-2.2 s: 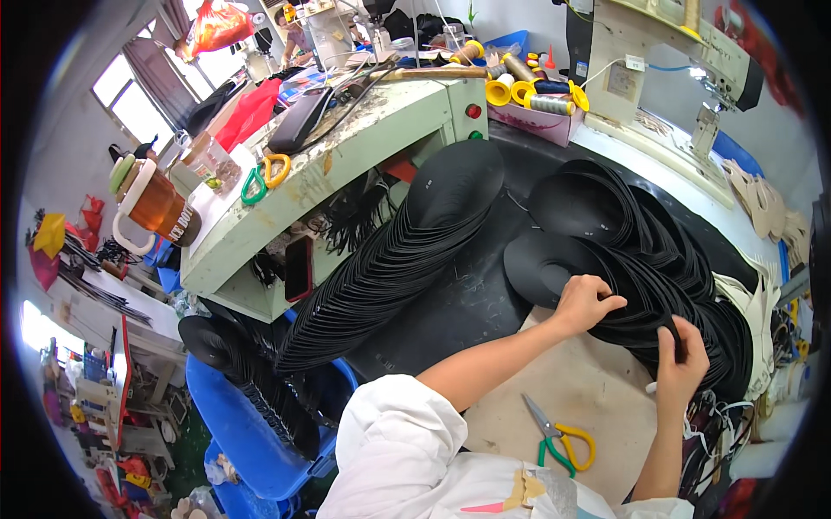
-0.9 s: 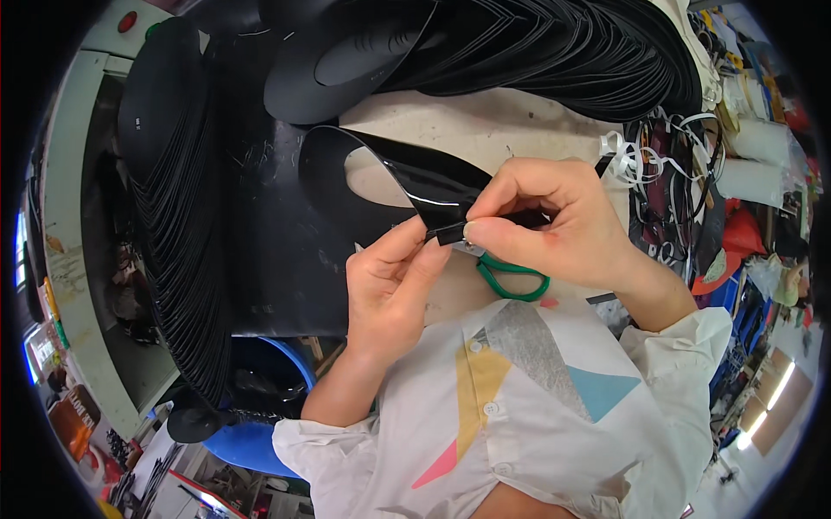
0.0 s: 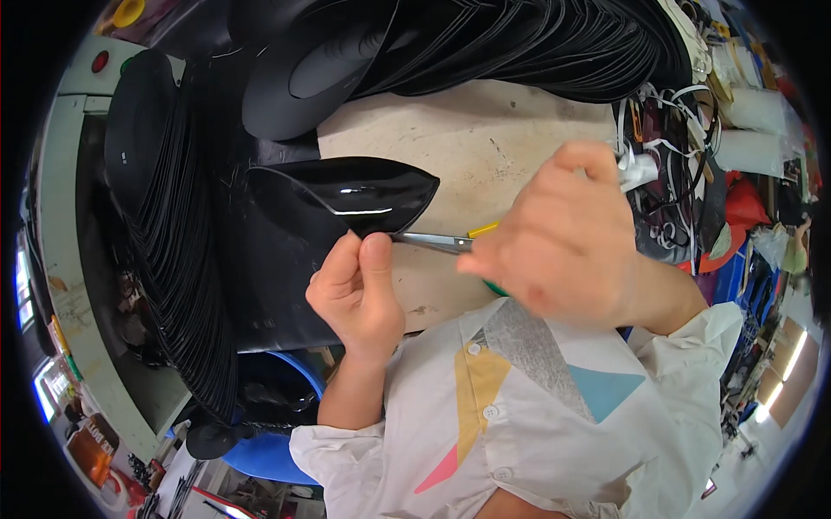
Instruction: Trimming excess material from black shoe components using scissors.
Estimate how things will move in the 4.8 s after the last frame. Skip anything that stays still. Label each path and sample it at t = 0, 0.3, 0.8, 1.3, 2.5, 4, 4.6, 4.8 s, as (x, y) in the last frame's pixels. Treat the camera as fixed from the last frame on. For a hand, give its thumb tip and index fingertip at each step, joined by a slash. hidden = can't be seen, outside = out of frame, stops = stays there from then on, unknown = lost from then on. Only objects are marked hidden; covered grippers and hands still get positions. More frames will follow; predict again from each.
long glossy black trim strip: (428, 241) (423, 256) (449, 216) (384, 275) (414, 183) (411, 179) (498, 168) (442, 185)
white backing paper ribbon: (636, 169) (618, 174) (590, 186) (551, 215) (571, 176) stops
glossy black shoe upper: (348, 195) (355, 219) (333, 236) (292, 256) (293, 222) (140, 116) stops
glossy black shoe upper: (318, 71) (318, 71) (318, 71) (318, 71) (318, 71) (294, 83) (350, 145) (363, 166)
left hand: (378, 233)/(385, 265) (354, 273)/(360, 311) (312, 299)/(336, 270) (345, 304)/(321, 261) (333, 261)/(328, 216) (386, 26)/(370, 41) (375, 180)/(379, 175) (404, 219)/(416, 194)
right hand: (477, 270)/(504, 242) (466, 261)/(489, 243) (418, 259)/(411, 229) (390, 294)/(391, 262) (473, 324)/(489, 254) (419, 199)/(435, 183) (520, 147)/(520, 130) (465, 187)/(462, 173)

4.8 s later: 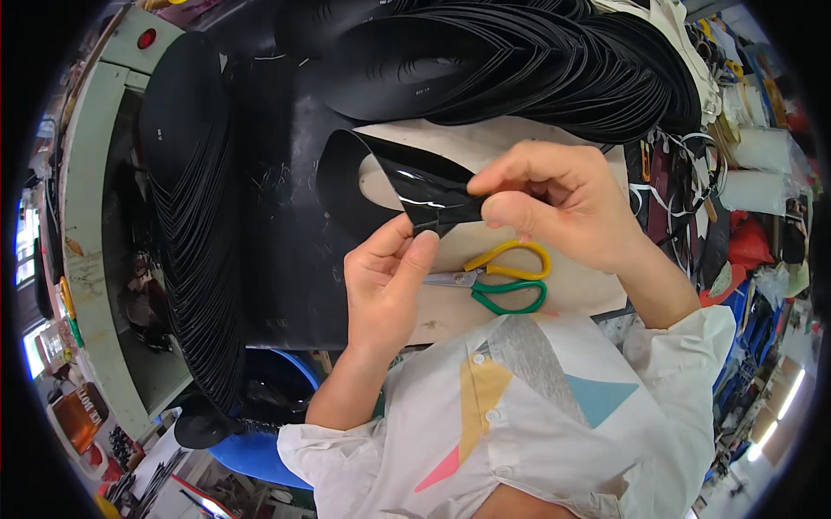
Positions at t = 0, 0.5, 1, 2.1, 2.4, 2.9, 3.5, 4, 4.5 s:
scissors with yellow and green handles: (478, 279) (478, 279) (478, 279) (478, 279) (478, 279) (478, 279) (484, 269) (496, 274) (493, 268)
long glossy black trim strip: (470, 210) (465, 234) (460, 240) (428, 273) (433, 298) (499, 177) (467, 188) (466, 181) (472, 180)
white backing paper ribbon: (653, 197) (653, 197) (622, 186) (565, 211) (563, 216) (699, 146) (655, 153) stops
glossy black shoe upper: (396, 186) (402, 203) (378, 200) (373, 229) (375, 242) (298, 213) (329, 223) (341, 215) (345, 217)
left hand: (432, 236)/(444, 216) (460, 252)/(463, 251) (412, 235)/(404, 272) (419, 294)/(378, 236) (403, 326)/(384, 268) (327, 238)/(313, 208) (369, 249)/(356, 225) (375, 251)/(366, 219) (388, 253)/(380, 221)
right hand: (490, 214)/(488, 201) (479, 231)/(485, 227) (492, 255)/(510, 231) (440, 287)/(478, 267) (456, 313)/(477, 285) (717, 165)/(726, 134) (517, 291)/(519, 261) (490, 340)/(509, 279) (479, 330)/(508, 267)

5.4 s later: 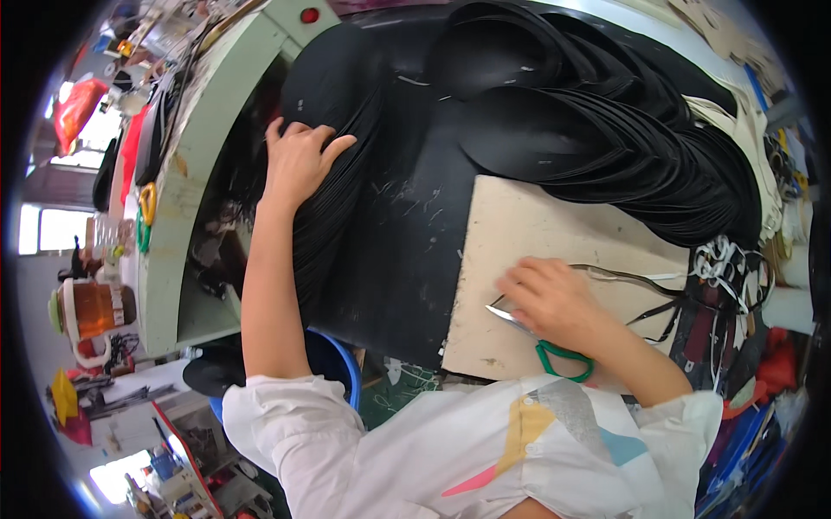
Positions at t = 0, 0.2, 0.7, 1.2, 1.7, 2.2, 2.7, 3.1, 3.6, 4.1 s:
long glossy black trim strip: (597, 271) (593, 265) (612, 266) (564, 272) (544, 289) (551, 304) (533, 312) (520, 316) (503, 327) (568, 284)
glossy black shoe upper: (535, 132) (535, 132) (493, 145) (518, 219) (511, 250) (490, 252) (498, 263) (501, 270) (493, 265) (470, 250)
left hand: (346, 140)/(327, 135) (447, 133)/(437, 118) (584, 158)/(553, 166) (542, 258)/(546, 259) (547, 301)/(542, 303) (518, 290)/(500, 308) (494, 303)/(470, 332) (471, 302)/(489, 294) (489, 313)/(490, 287) (496, 292)/(490, 280)
right hand: (522, 305)/(521, 292) (520, 286)/(526, 281) (620, 273)/(626, 260) (592, 275)/(592, 265) (568, 291)/(568, 284) (578, 320)/(594, 303) (574, 312)/(581, 309) (548, 314)/(546, 303) (530, 331)/(540, 321) (574, 367)/(578, 345)

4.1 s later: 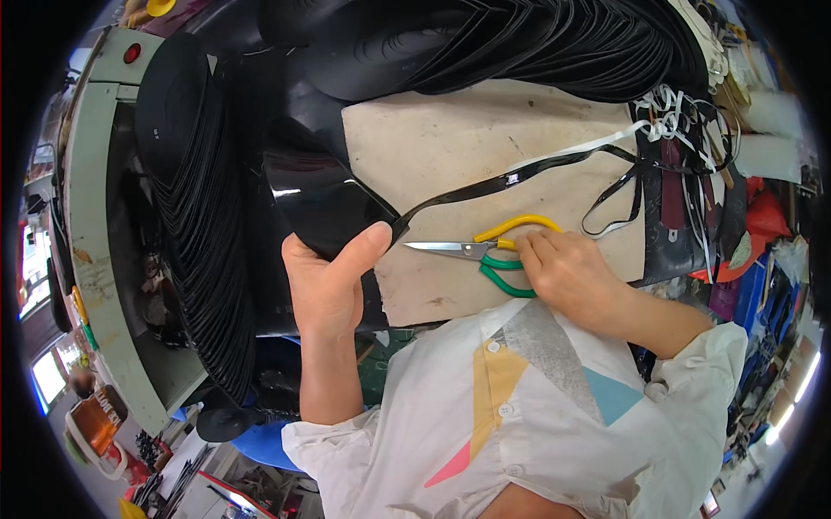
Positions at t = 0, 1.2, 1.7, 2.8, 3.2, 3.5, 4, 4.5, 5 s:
scissors with yellow and green handles: (483, 252) (509, 242) (490, 254) (507, 227) stops
long glossy black trim strip: (487, 186) (481, 151) (491, 160) (467, 167) (458, 177) (469, 198) (452, 220) (454, 226) (457, 234)
glossy black shoe upper: (325, 197) (344, 180) (127, 102) (175, 97) stops
glossy black shoe upper: (383, 49) (383, 49) (383, 49) (349, 61) (352, 119) (383, 166) (382, 187) (365, 189) (384, 202)
left hand: (382, 231)/(368, 220) (404, 215)/(392, 191) (174, 130)/(166, 135) (396, 46)/(380, 86) (386, 146)/(390, 150) (422, 210)/(431, 217) (449, 235)/(460, 219) (399, 222)/(390, 266) (373, 256)/(383, 291)
right hand: (536, 276)/(529, 251) (497, 301)/(537, 251) (527, 275)/(531, 245) (475, 162)/(464, 143) (474, 171)/(468, 155) (488, 195)/(492, 185) (466, 215)/(471, 208) (492, 228)/(506, 213) (476, 228)/(484, 210)

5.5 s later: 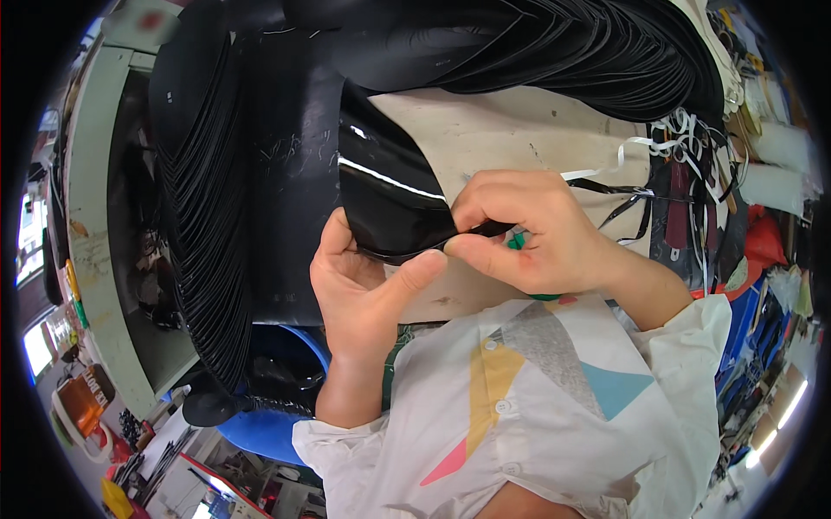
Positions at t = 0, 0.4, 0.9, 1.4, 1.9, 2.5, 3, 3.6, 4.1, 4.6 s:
scissors with yellow and green handles: (517, 241) (517, 241) (524, 221) (515, 260) (522, 255) (505, 258) stops
long glossy black trim strip: (480, 230) (471, 231) (509, 142) (504, 152) (509, 146) (495, 149) (574, 132) (507, 186) (477, 215) (488, 194)
glossy black shoe upper: (387, 184) (365, 203) (365, 185) (366, 184) (375, 180) (185, 75) (192, 58) stops
glossy black shoe upper: (413, 42) (413, 42) (413, 42) (413, 42) (413, 42) (413, 42) (404, 46) (423, 143) (420, 170) (383, 174)
left hand: (437, 257)/(400, 203) (410, 265)/(401, 237) (400, 223)/(393, 196) (401, 231)/(396, 194) (424, 229)/(412, 198) (202, 138)/(192, 136) (523, 31)/(496, 39) (462, 184)/(468, 189) (482, 232)/(480, 239) (428, 205)/(418, 239)
right hand: (466, 248)/(473, 234) (534, 202)/(525, 182) (552, 263)/(561, 232) (512, 338)/(525, 255) (501, 311)/(536, 256) (485, 223)/(472, 199) (484, 239)/(489, 224) (533, 192)/(538, 183) (502, 214)/(511, 214) (517, 205)/(534, 184)

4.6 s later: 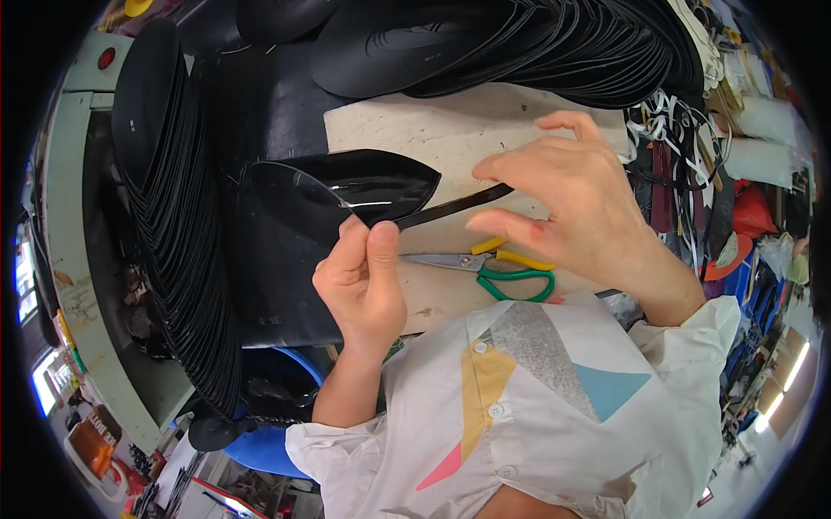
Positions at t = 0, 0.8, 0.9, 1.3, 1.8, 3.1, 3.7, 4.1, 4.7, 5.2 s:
long glossy black trim strip: (457, 205) (450, 233) (469, 207) (434, 233) (452, 165) (454, 127) (449, 160) (493, 139) (535, 161) (455, 218)
white backing paper ribbon: (653, 119) (653, 119) (653, 119) (653, 119) (613, 103) (655, 117) stops
glossy black shoe upper: (348, 192) (370, 217) (368, 217) (340, 189) (275, 222) (322, 210) (122, 98) (149, 86) stops
glossy black shoe upper: (396, 47) (396, 47) (396, 47) (396, 47) (396, 47) (396, 47) (396, 47) (396, 47) (368, 66) (391, 168)
left hand: (393, 225)/(388, 260) (358, 279)/(372, 307) (352, 281)/(375, 295) (391, 269)/(350, 226) (337, 258)/(321, 240) (362, 247)/(362, 201) (155, 138)/(142, 138) (328, 45)/(317, 38) (434, 58)/(424, 82) (439, 235)/(453, 222)
right hand: (487, 217)/(503, 193) (460, 240)/(463, 224) (448, 244)/(443, 223) (414, 265)/(429, 245) (594, 112)/(595, 99) (474, 308)/(519, 257) (498, 268)/(489, 239) (427, 234)/(429, 222) (553, 174)/(555, 140) (488, 222)/(490, 207)

